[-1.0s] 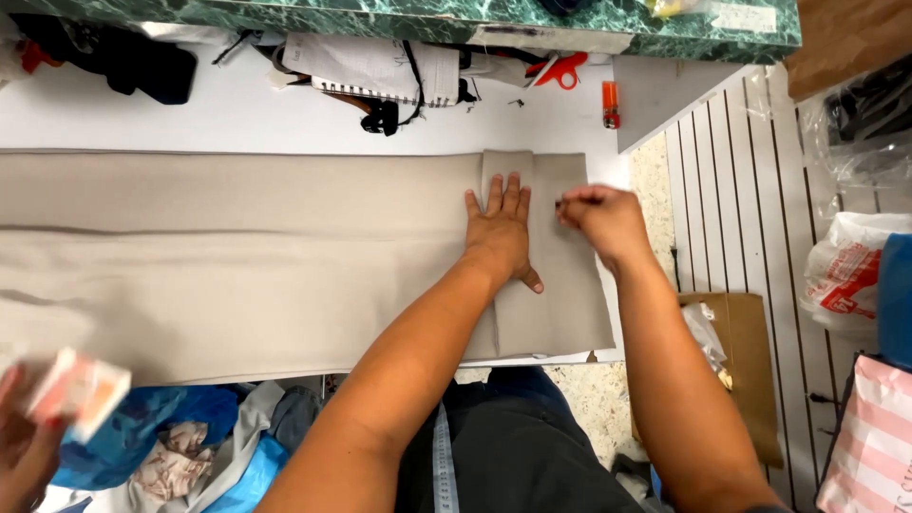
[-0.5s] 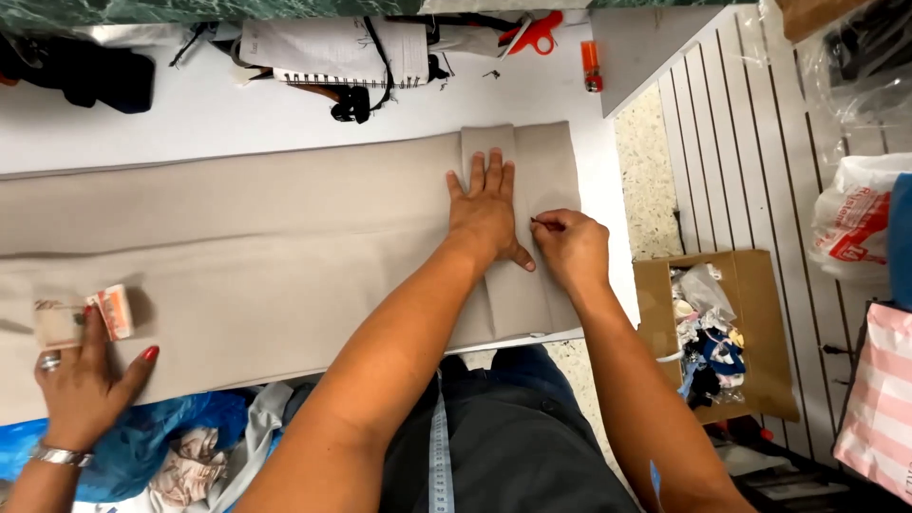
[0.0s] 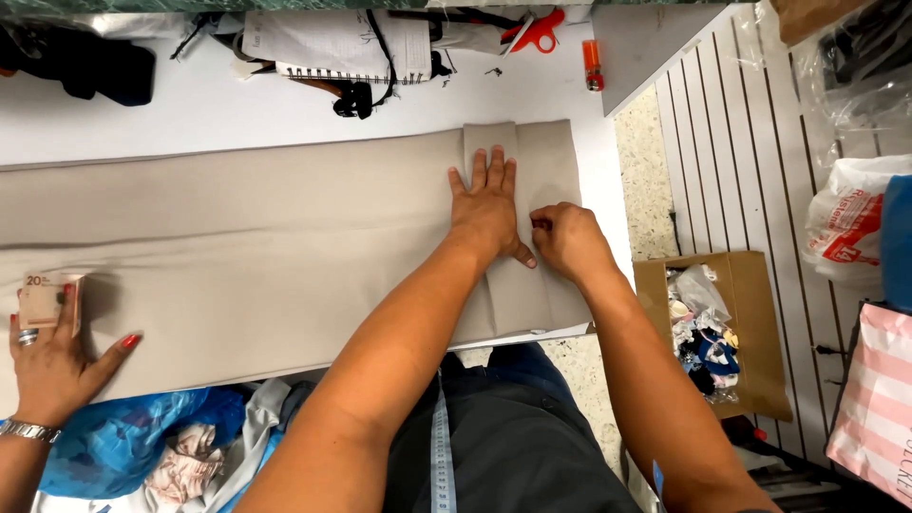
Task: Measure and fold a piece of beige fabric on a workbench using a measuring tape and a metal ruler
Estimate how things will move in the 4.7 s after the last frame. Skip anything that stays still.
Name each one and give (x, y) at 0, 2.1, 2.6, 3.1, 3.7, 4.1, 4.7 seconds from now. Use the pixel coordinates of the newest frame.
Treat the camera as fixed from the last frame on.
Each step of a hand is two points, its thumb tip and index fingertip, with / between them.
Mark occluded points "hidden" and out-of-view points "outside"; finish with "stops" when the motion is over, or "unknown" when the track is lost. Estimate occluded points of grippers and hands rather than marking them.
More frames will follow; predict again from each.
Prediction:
small white chalk fragment: hidden (195, 441) (397, 158) (396, 158) (429, 122) (450, 104) (447, 99)
left hand: (530, 268)/(508, 164) (279, 297)/(238, 237) (144, 338)/(79, 281) (142, 335)/(77, 277) (149, 340)/(86, 281) (492, 258)/(458, 170) (528, 278)/(508, 169)
right hand: (541, 230)/(535, 218) (249, 415)/(210, 423) (408, 157)/(415, 164) (414, 157)/(416, 160) (440, 125)/(439, 133) (463, 104)/(463, 106) (556, 371)/(558, 308)

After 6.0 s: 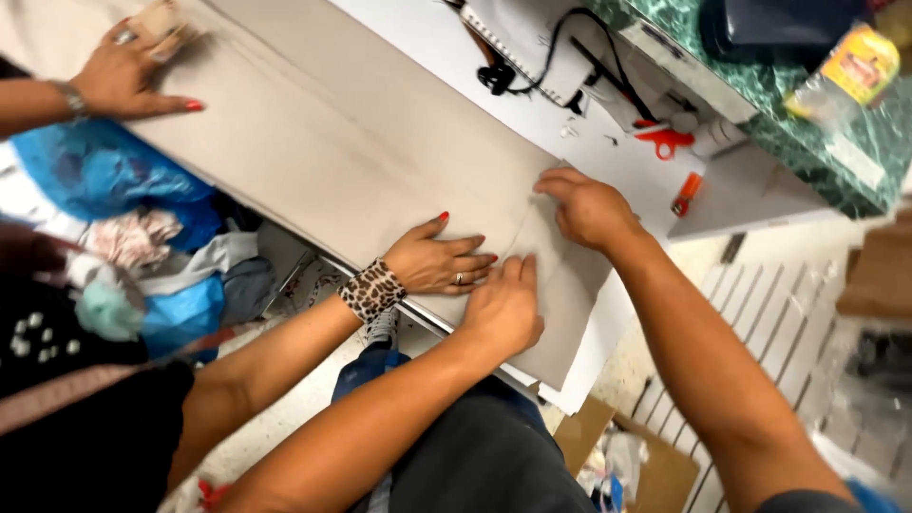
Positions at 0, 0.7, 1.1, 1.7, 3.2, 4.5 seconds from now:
beige fabric trousers: (306, 114) (387, 161) (315, 130) stops
left hand: (539, 323)/(530, 260) (524, 371)/(500, 345) (555, 401)/(552, 374) (546, 414)/(537, 407) (564, 406)/(565, 381) (568, 408)/(568, 384)
right hand: (565, 213)/(546, 190) (638, 231)/(619, 225) (655, 253)/(651, 235) (559, 411)/(529, 361) (608, 381)/(584, 351) (654, 252)/(644, 207)

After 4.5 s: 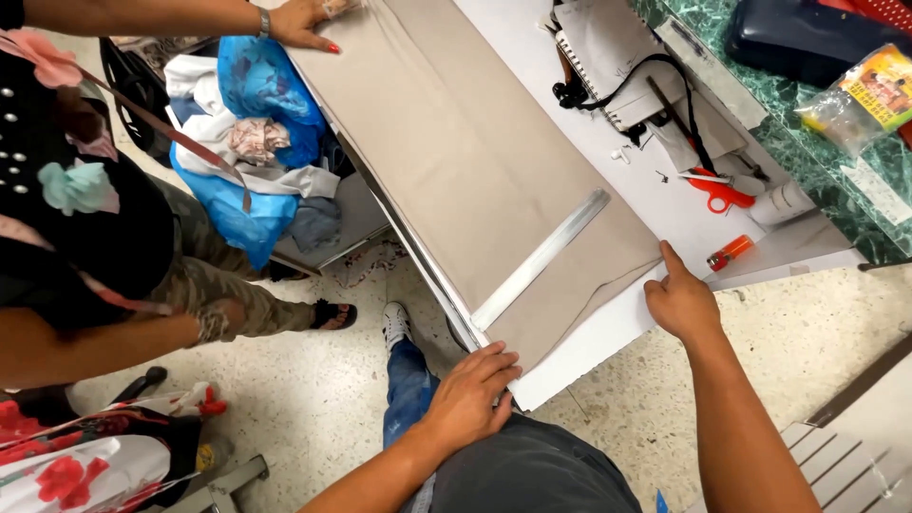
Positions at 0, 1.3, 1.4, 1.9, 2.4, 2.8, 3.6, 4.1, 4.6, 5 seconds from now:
metal ruler: (542, 259) (537, 256) (535, 257) (525, 275) (525, 275) (525, 275) (525, 275) (525, 275) (538, 274) (538, 266)
rounded white tailor's chalk: hidden hidden hidden hidden hidden (502, 125) (468, 142) hidden hidden hidden
left hand: (510, 393)/(519, 369) (497, 321)/(495, 287) (493, 323)/(495, 290) (406, 271)/(381, 268) (403, 278)/(377, 281) (386, 283)/(365, 290) (438, 281)/(427, 285) (523, 242)/(537, 229) (595, 210)/(619, 213) (599, 215)/(624, 213)
right hand: (659, 284)/(667, 244) (616, 283)/(617, 271) (615, 261)/(616, 254) (494, 208)/(493, 205) (544, 79)/(546, 84) (517, 124)/(516, 129) (473, 149)/(470, 142) (520, 323)/(507, 318) (464, 338)/(484, 332) (457, 325)/(472, 318)

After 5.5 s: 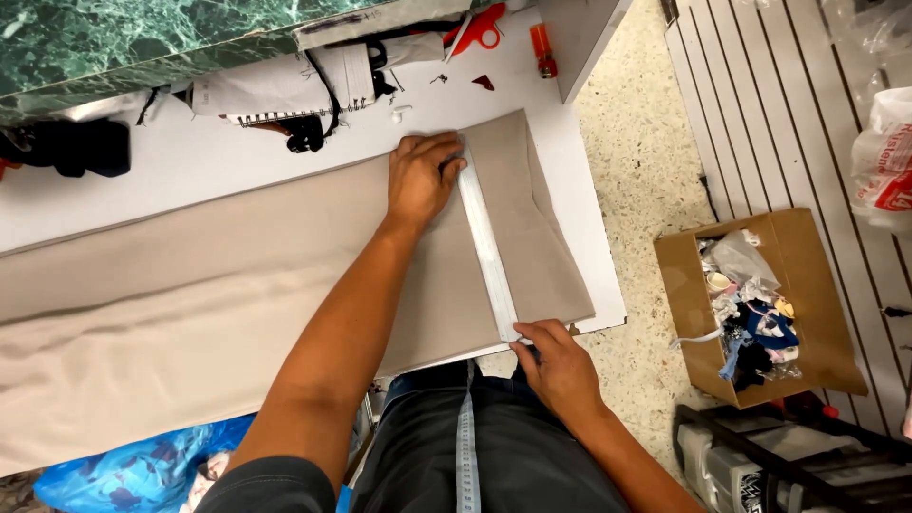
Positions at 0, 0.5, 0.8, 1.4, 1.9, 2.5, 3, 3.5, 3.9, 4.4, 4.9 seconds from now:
rounded white tailor's chalk: hidden hidden hidden hidden hidden hidden hidden (533, 248) (505, 187) (498, 154) (486, 146)
left hand: (462, 162)/(461, 148) (466, 162)/(465, 154) (477, 200)/(462, 150) (487, 222)/(463, 146) (486, 223)/(462, 147) (486, 219)/(462, 150) (497, 276)/(469, 180) (498, 282)/(467, 176) (495, 280)/(464, 175) (484, 276)/(463, 174) (471, 256)/(460, 172)
right hand: (515, 346)/(516, 327) (513, 342)/(518, 338) (514, 338)/(522, 336) (523, 335)/(522, 328) (512, 335)/(520, 323) (514, 334)/(518, 327) (510, 338)/(515, 332) (532, 249)/(523, 221) (504, 181)/(498, 166) (492, 159)/(493, 141) (489, 154)/(491, 136)

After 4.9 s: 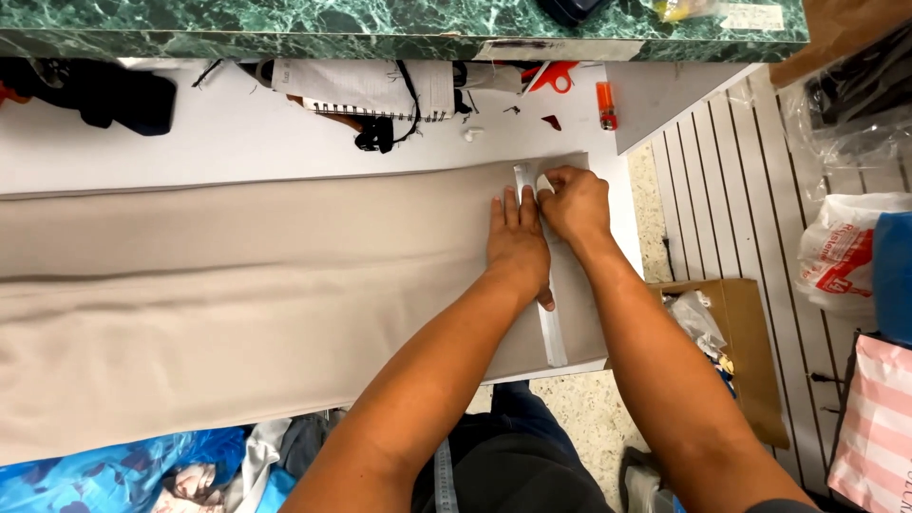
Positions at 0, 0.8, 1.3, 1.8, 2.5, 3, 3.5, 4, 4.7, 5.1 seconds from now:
rounded white tailor's chalk: (543, 184) (543, 171) (550, 251) (544, 217) (535, 170) (567, 271) (603, 382) hidden hidden hidden
left hand: (533, 287)/(533, 206) (544, 308)/(530, 210) (546, 306)/(531, 208) (548, 311)/(530, 212) (550, 314)/(532, 210) (544, 309)/(530, 208) (549, 317)/(529, 214) (549, 313)/(532, 222) (522, 286)/(527, 220) (519, 277)/(530, 212)
right hand: (546, 192)/(548, 176) (544, 173)/(542, 159) (552, 251)/(552, 245) (569, 366)/(569, 359) (535, 175)/(536, 162) (555, 287)/(556, 281) (606, 381)/(600, 363) (612, 346)/(624, 348) (593, 274)/(580, 257) (558, 266)/(548, 256)

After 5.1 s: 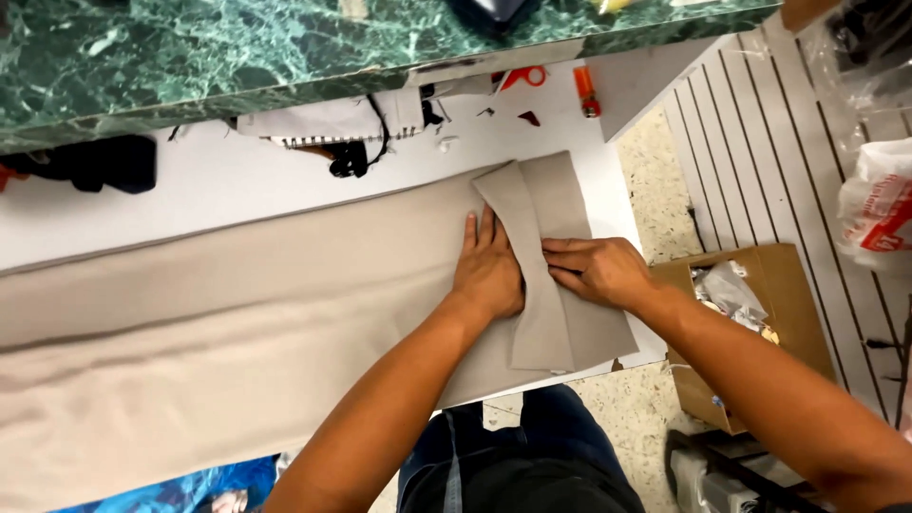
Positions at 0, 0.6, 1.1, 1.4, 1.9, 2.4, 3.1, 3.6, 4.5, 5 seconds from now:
beige fabric trousers: (264, 335) (260, 340) (239, 357) (255, 345) (270, 342) (266, 344) (271, 337) stops
rounded white tailor's chalk: hidden hidden hidden hidden hidden hidden hidden (535, 196) (541, 144) (518, 157)
left hand: (511, 287)/(516, 218) (520, 282)/(516, 230) (619, 327)/(623, 223) (514, 329)/(486, 235) (531, 296)/(514, 217) (579, 312)/(552, 244) (542, 308)/(510, 205) stops
right hand: (554, 269)/(542, 259) (542, 270)/(533, 265) (534, 272)/(531, 266) (534, 274)/(527, 265) (537, 272)/(529, 267) (558, 267)/(561, 267) (538, 245)/(537, 243) (540, 207)/(542, 188) (548, 153)/(549, 136) (523, 164)/(521, 151)

